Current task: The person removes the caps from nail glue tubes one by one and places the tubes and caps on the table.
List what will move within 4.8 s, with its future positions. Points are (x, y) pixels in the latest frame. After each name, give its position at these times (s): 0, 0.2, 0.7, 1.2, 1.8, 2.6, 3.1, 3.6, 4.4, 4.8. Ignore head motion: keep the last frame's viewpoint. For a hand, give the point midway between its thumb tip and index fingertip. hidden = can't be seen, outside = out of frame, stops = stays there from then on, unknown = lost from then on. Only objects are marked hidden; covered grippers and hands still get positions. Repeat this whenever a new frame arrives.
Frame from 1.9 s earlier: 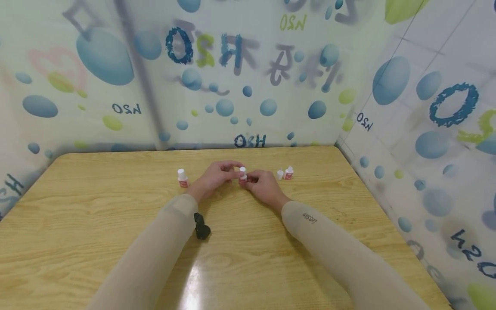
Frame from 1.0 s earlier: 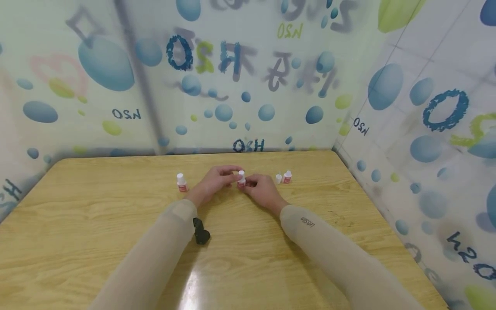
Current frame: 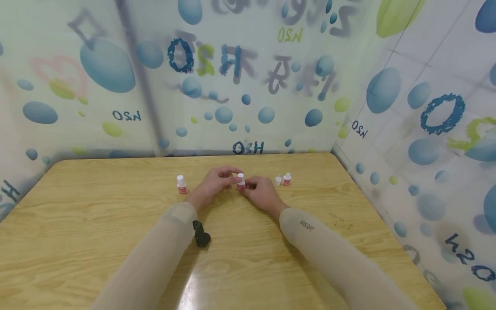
white glue cap with brush: (241, 177) (240, 177) (240, 178) (241, 177) (241, 176) (240, 172) (237, 169) (233, 169) (226, 166) (233, 166)
left hand: (237, 175) (237, 176) (236, 177) (238, 176) (239, 175) (237, 170) (234, 167) (228, 166) (220, 163) (225, 166)

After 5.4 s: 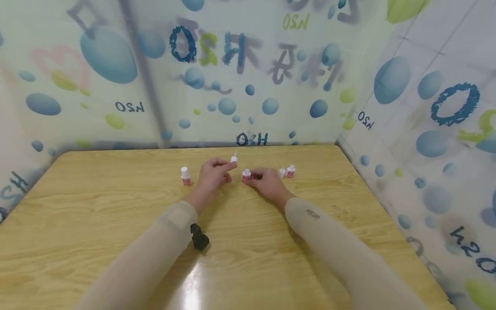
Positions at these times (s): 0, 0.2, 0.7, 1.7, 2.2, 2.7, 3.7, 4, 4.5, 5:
white glue cap with brush: (234, 159) (232, 162) (232, 167) (234, 175) stops
left hand: (229, 163) (230, 161) (230, 167) (231, 177) (232, 178) (232, 177) (226, 190) (218, 204) (194, 205) (175, 175)
right hand: (240, 178) (241, 178) (240, 177) (242, 177) (242, 178) (242, 177) (250, 181) (246, 194) (208, 206) (187, 183)

